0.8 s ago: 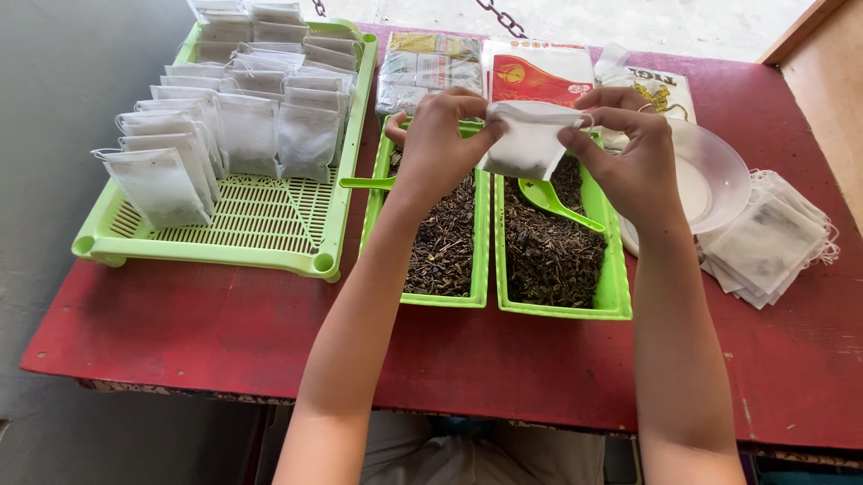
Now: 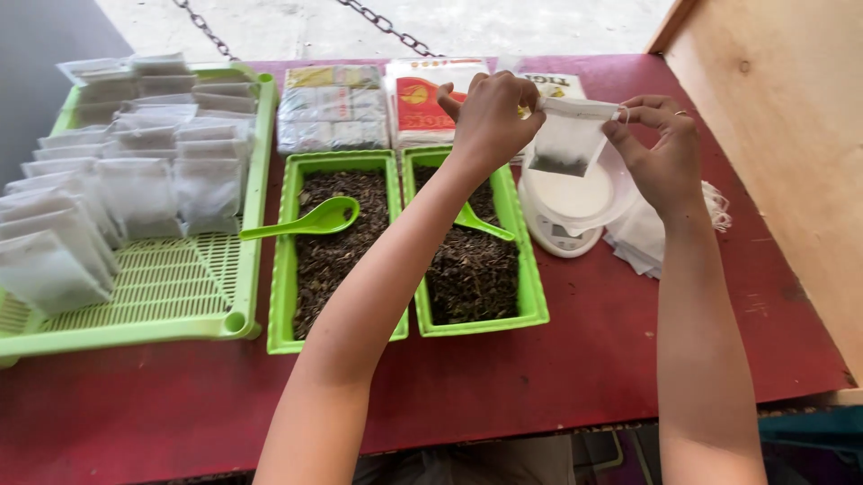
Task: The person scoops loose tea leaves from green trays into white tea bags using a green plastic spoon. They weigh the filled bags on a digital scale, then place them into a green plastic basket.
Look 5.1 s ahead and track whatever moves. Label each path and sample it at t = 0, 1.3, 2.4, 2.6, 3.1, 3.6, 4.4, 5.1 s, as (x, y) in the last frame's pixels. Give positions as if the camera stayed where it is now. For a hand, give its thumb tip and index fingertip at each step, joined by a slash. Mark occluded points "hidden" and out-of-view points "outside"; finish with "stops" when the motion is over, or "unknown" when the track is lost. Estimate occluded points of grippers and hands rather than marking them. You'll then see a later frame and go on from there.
filled white tea bag: (568, 137) (581, 144) (586, 149) (593, 136) (490, 94) (231, 117) (133, 215) (135, 214)
left hand: (535, 114)/(535, 117) (550, 120)/(551, 112) (571, 121)/(569, 118) (569, 116)/(569, 116) (455, 78)/(458, 80) (187, 108)/(193, 109) (75, 205)/(95, 188) (296, 138)/(304, 132)
right hand: (606, 123)/(612, 123) (648, 150)/(651, 130) (620, 140)/(627, 134) (625, 129)/(632, 125) (531, 81)/(535, 77) (266, 105)/(270, 94) (155, 186)/(159, 181) (337, 142)/(333, 131)

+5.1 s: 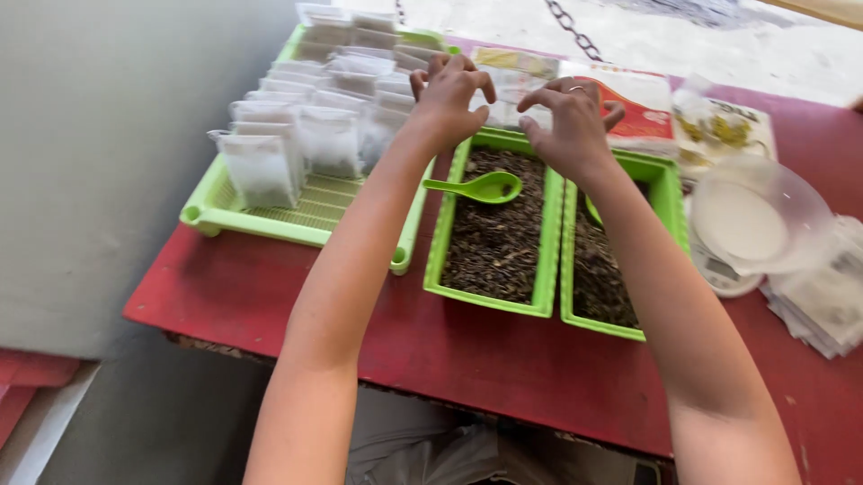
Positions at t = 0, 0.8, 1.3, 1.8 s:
filled white tea bag: (828, 286) (828, 286) (856, 289) outside
left hand: (485, 109)/(493, 105) (819, 251)/(824, 257) (810, 272)/(811, 269) (853, 198)/(819, 194)
right hand: (522, 121)/(520, 110) outside (862, 288)/outside outside

